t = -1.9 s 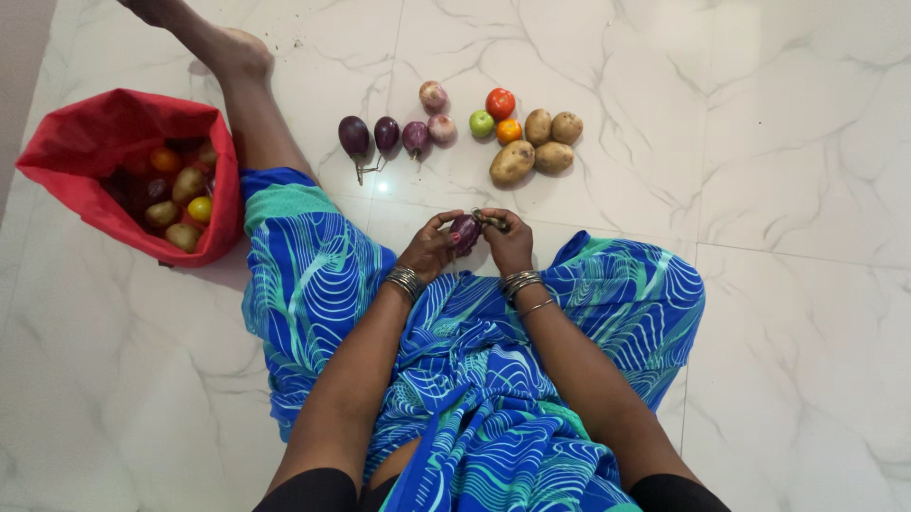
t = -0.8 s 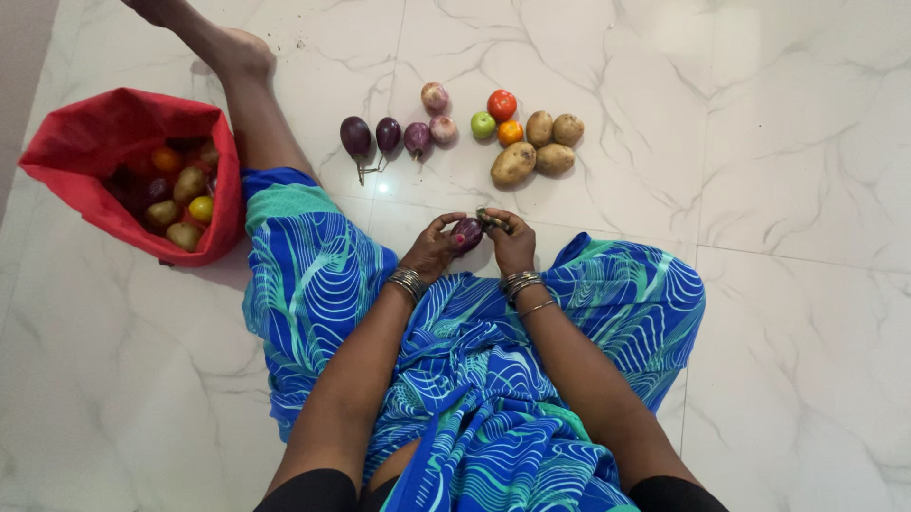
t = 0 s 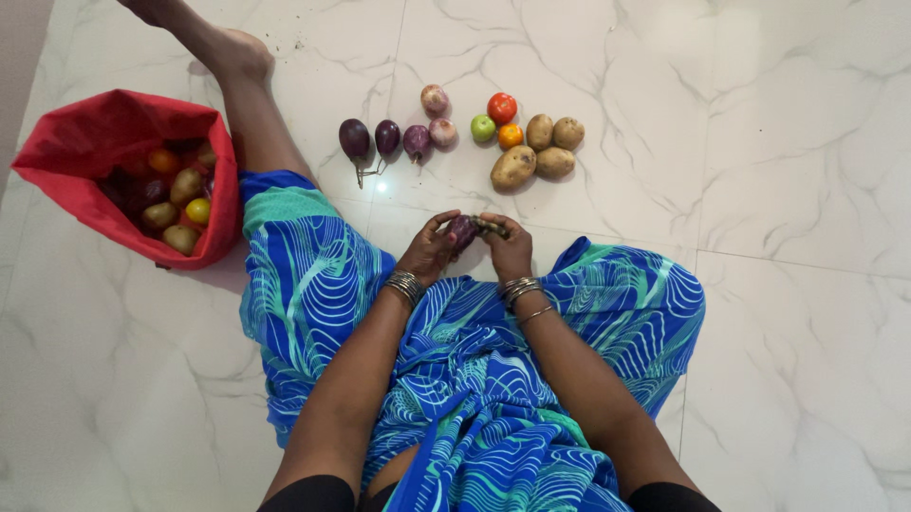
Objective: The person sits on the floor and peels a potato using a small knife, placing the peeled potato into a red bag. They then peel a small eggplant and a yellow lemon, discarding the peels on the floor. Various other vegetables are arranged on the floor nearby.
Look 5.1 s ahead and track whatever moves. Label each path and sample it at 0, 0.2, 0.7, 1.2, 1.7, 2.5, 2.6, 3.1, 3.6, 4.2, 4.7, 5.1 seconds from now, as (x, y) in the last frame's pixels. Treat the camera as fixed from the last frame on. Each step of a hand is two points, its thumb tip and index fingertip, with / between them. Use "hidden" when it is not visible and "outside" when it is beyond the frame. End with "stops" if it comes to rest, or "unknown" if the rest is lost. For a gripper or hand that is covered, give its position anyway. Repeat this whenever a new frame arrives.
small purple eggplant: (460, 232) (465, 237) (447, 222) (463, 232) (450, 216) (460, 226) (455, 220) (468, 226) (461, 221) (467, 225) (461, 217) (458, 215)
small dark knife: (490, 226) (493, 224) (457, 251) (493, 219) (461, 251) (488, 231) (479, 235) (499, 222) (489, 230) (499, 222) (487, 227) (478, 237)
left hand: (453, 234)/(457, 213) (460, 240)/(464, 219) (440, 221)/(442, 205) (456, 235)/(460, 215) (446, 226)/(440, 201) (458, 232)/(456, 207) (454, 228)/(449, 204) (465, 236)/(463, 210) (462, 231)/(458, 204) (465, 234)/(462, 207) (454, 221)/(453, 201) (453, 221)/(450, 201)
right hand: (484, 233)/(482, 218) (487, 231)/(487, 216) (450, 253)/(448, 241) (488, 226)/(490, 208) (456, 254)/(451, 243) (478, 232)/(478, 219) (470, 239)/(469, 227) (487, 226)/(487, 215) (479, 232)/(477, 218) (484, 224)/(485, 214) (481, 232)/(478, 213) (470, 240)/(467, 226)

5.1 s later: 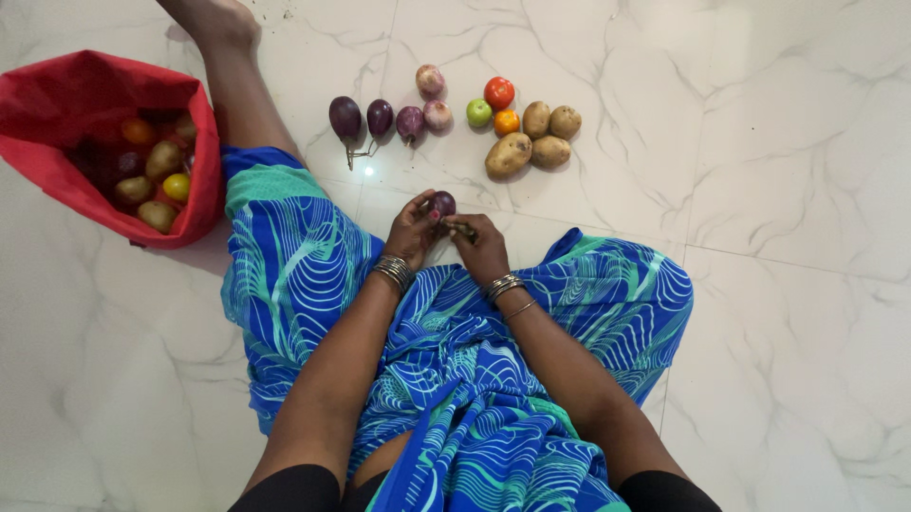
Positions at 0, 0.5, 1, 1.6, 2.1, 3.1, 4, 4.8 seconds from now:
small purple eggplant: (441, 208) (459, 226) (440, 209) (457, 226) (440, 209) (448, 210) (462, 218) (466, 225)
small dark knife: (463, 230) (486, 215) (459, 234) (484, 216) (455, 236) (467, 226) (489, 216) (493, 212)
left hand: (437, 213)/(434, 193) (455, 232)/(454, 206) (430, 205)/(432, 191) (451, 220)/(456, 200) (432, 207)/(431, 194) (442, 213)/(441, 195) (455, 221)/(459, 199) (459, 228)/(465, 203)
right hand: (455, 234)/(452, 219) (476, 218)/(474, 204) (451, 238)/(448, 224) (475, 218)/(473, 204) (452, 241)/(442, 224) (460, 229)/(457, 215) (478, 216)/(479, 203) (483, 212)/(483, 201)

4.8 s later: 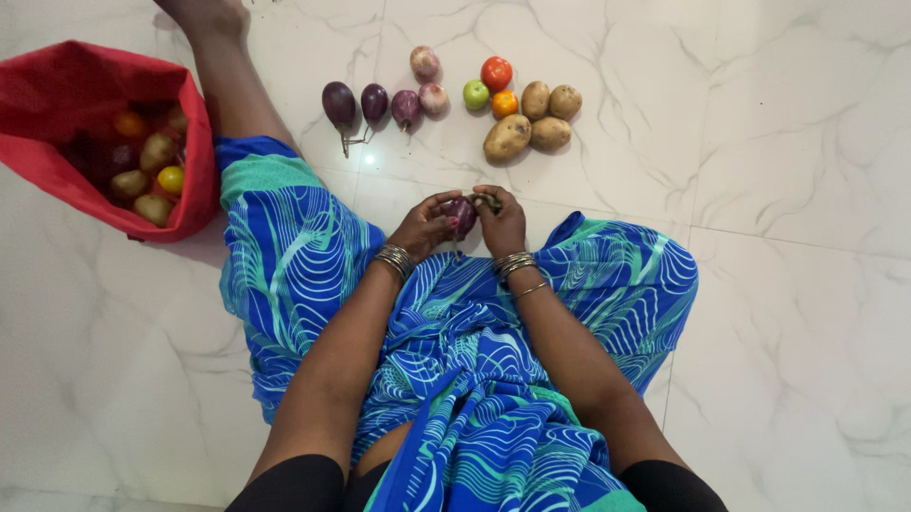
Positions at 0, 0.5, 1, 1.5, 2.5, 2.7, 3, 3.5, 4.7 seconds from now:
small purple eggplant: (461, 215) (447, 198) (453, 209) (452, 208) (457, 214) (450, 207) (437, 190) (460, 222) (407, 176)
small dark knife: (488, 201) (470, 212) (479, 205) (479, 206) (482, 201) (476, 204) (459, 217) (484, 198) (471, 207)
left hand: (454, 218)/(459, 193) (441, 201)/(438, 180) (447, 211)/(450, 188) (449, 211)/(448, 185) (454, 217)/(456, 191) (447, 208)/(445, 184) (433, 196)/(430, 177) (459, 226)/(461, 199) (407, 179)/(394, 165)
right hand: (478, 201)/(478, 190) (459, 214)/(459, 202) (468, 208)/(468, 195) (468, 209)/(466, 195) (473, 203)/(471, 190) (467, 208)/(464, 192) (448, 220)/(443, 207) (472, 200)/(470, 190) (460, 212)/(458, 200)

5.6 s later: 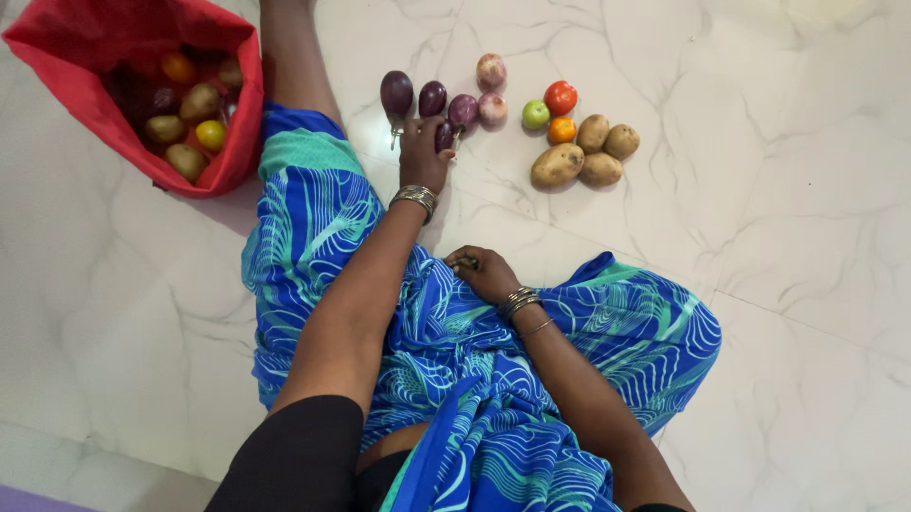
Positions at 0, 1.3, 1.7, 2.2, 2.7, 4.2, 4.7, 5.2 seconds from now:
yellow lemon: (211, 134) (231, 142) (202, 151) (426, 176) (487, 226) (488, 266) (496, 265) (492, 256)
small dark knife: (465, 262) (479, 253) (480, 249) (508, 220) (512, 224) (502, 274) (526, 261) (516, 275)
left hand: (452, 156)/(441, 124) (230, 151)/(225, 125) (226, 141)/(198, 132) (412, 163)/(434, 174) (474, 205)/(496, 225) (490, 240)/(502, 244) (497, 266)/(509, 235) (496, 260)/(499, 233)
right hand: (456, 270)/(450, 263) (470, 261)/(464, 253) (471, 256)/(466, 247) (509, 220)/(515, 205) (509, 229)/(510, 217) (503, 286)/(503, 268) (514, 262)/(516, 249) (504, 275)/(505, 264)

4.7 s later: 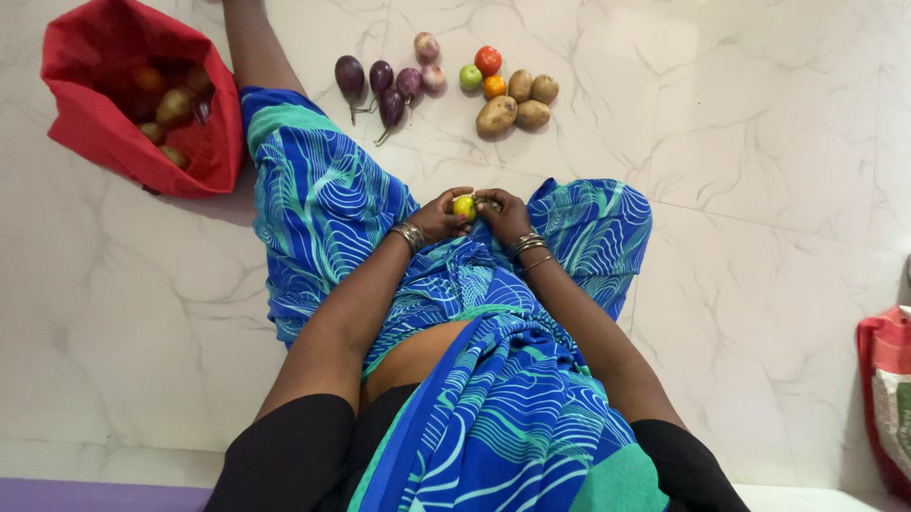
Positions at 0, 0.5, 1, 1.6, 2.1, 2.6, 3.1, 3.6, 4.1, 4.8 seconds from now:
yellow lemon: (464, 208) (459, 203) (463, 206) (452, 190) (460, 212) (451, 197) (455, 211) (446, 202) (453, 217) (448, 206)
small dark knife: (490, 205) (484, 211) (490, 201) (476, 218) (478, 207) (475, 208) stops
left hand: (465, 218)/(471, 192) (463, 215)/(462, 194) (460, 211)/(464, 195) (452, 192)/(450, 185) (461, 220)/(463, 203) (450, 197)/(453, 189) (456, 208)/(462, 199) (445, 192)/(448, 192) (454, 201)/(457, 207) (450, 197)/(450, 194)

